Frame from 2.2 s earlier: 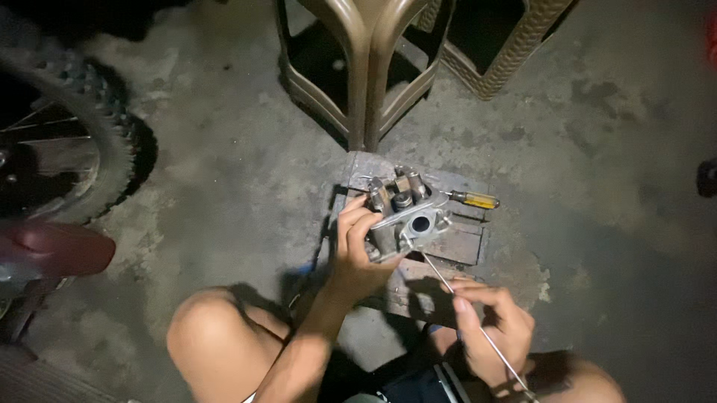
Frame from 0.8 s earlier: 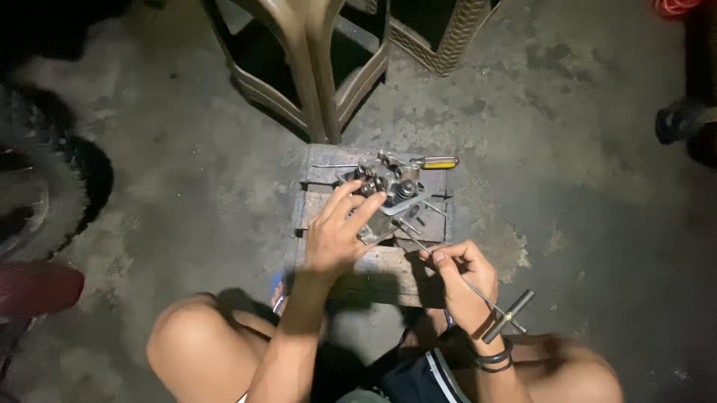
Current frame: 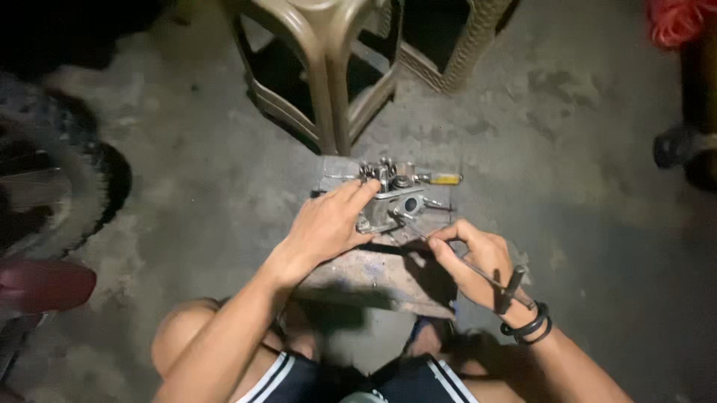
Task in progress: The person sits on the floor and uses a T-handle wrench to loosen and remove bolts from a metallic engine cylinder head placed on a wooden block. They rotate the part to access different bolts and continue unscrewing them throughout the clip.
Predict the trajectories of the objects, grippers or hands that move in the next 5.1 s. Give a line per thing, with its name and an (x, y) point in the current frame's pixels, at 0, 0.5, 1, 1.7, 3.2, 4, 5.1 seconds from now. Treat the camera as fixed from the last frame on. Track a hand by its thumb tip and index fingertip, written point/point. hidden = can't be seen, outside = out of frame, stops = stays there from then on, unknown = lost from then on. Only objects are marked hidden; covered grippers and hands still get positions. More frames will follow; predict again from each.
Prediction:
metal engine cylinder head: (390, 204) (383, 200) (383, 205) (385, 212) (380, 220) stops
left hand: (373, 236)/(379, 182) (366, 237)/(376, 186) (383, 239)/(376, 182) (384, 235)/(367, 178) (381, 247)/(361, 190) (381, 249)/(362, 193) (384, 251)/(364, 196)
right hand: (433, 242)/(436, 241) (418, 239)/(421, 244) (429, 247)/(432, 249) (424, 241)/(426, 242) (431, 238)/(429, 241) (430, 239)/(430, 246) (423, 254)/(416, 244)

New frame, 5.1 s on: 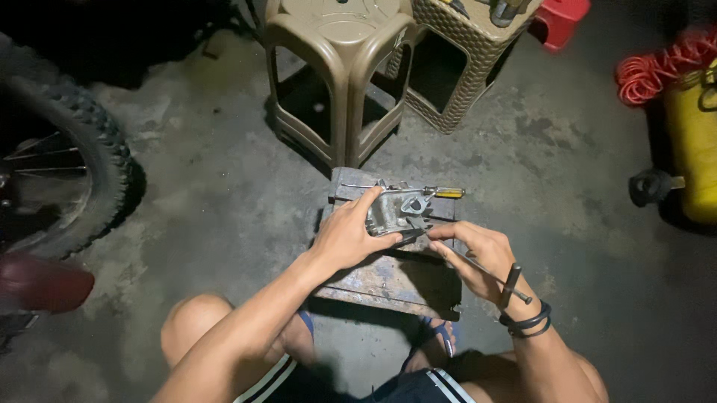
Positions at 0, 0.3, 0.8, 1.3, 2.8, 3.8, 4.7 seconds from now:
metal engine cylinder head: (398, 215) (398, 217) (399, 217) (401, 216) (418, 230) (400, 235) (399, 233)
metal T-handle wrench: (473, 263) (475, 257) (481, 241) (481, 245) (511, 259) (489, 266) (480, 275)
left hand: (397, 242)/(380, 194) (398, 242)/(384, 193) (398, 243)/(384, 192) (400, 244)/(390, 193) (418, 259)/(432, 209) (389, 266)/(398, 217) (385, 266)/(392, 218)
right hand: (434, 242)/(427, 233) (432, 238)/(432, 234) (436, 226)/(440, 233) (439, 231)/(443, 238) (462, 245)/(468, 258) (442, 251)/(441, 263) (426, 252)/(427, 260)

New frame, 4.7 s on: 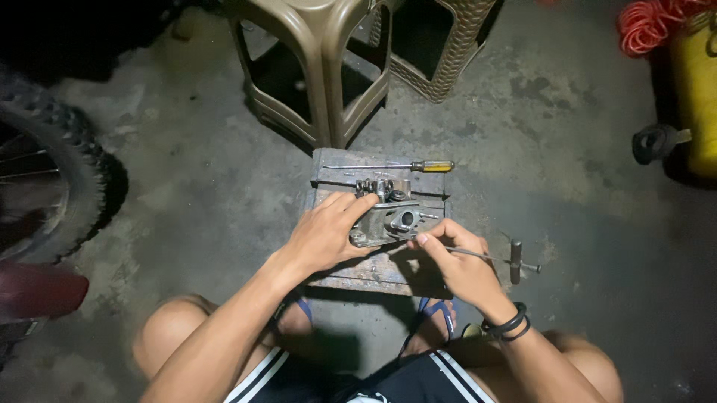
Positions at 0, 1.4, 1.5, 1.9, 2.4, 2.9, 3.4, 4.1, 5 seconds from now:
metal engine cylinder head: (384, 215) (384, 215) (383, 215) (383, 213) (382, 212) (381, 209) (379, 208) (379, 207) (361, 191)
left hand: (372, 250)/(376, 200) (374, 249)/(374, 199) (374, 250)/(374, 199) (374, 248)/(374, 197) (375, 247)/(373, 194) (374, 245)/(372, 191) (371, 243)/(369, 189) (373, 245)/(370, 189) (352, 211)/(337, 162)
right hand: (413, 233)/(415, 241) (411, 234)/(411, 240) (410, 234)/(413, 238) (413, 234)/(413, 235) (415, 232)/(416, 233) (416, 231)/(414, 234) (411, 231)/(410, 235) (425, 230)/(424, 236) (445, 219)/(442, 209)

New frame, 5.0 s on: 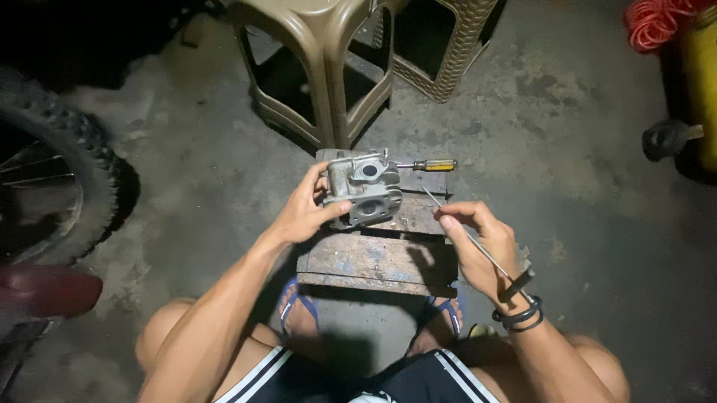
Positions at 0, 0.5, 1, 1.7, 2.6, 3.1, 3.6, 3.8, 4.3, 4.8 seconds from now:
metal engine cylinder head: (363, 190) (378, 181) (375, 187) (361, 197) (371, 199) stops
metal T-handle wrench: (477, 244) (425, 222) (417, 216) (404, 211) (453, 233) (449, 254) (443, 251) stops
left hand: (354, 210)/(338, 163) (374, 211)/(343, 173) (382, 230)/(345, 190) (346, 236)/(333, 237) (364, 238)/(387, 168) stops
right hand: (445, 217)/(442, 207) (393, 202)/(425, 164) (380, 206)/(412, 162) (383, 225)/(376, 170) (468, 207)/(456, 187) (430, 248)/(426, 243) (433, 245)/(428, 237) (433, 246)/(429, 240) (429, 245)/(419, 227) (432, 248)/(417, 221)

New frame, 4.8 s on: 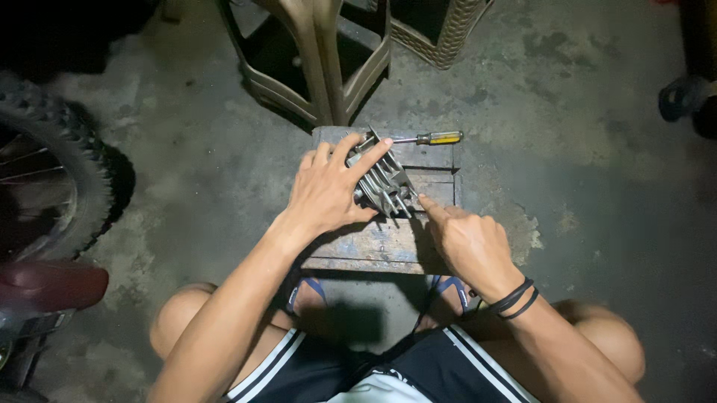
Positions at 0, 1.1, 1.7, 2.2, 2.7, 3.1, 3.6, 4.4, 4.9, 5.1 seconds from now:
right hand: (440, 227)/(423, 198) (442, 227)/(421, 196) (441, 227)/(417, 197) (437, 222)/(419, 194) (427, 216)/(416, 209) (428, 218)/(419, 211) (427, 213)/(419, 206) (429, 208)/(422, 202) stops

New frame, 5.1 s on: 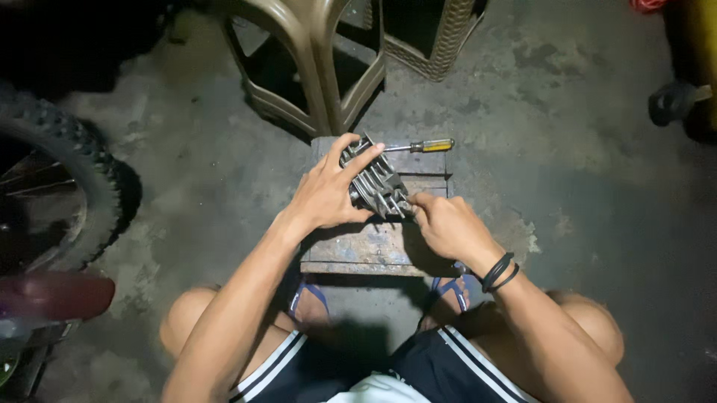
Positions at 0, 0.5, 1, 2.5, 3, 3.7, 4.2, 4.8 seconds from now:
left hand: (366, 218)/(381, 148) (365, 217)/(378, 147) (367, 217)/(378, 145) (366, 215)/(378, 144) (366, 215)/(377, 143) (366, 213)/(369, 134) (366, 216)/(367, 134) (366, 218)/(374, 140)

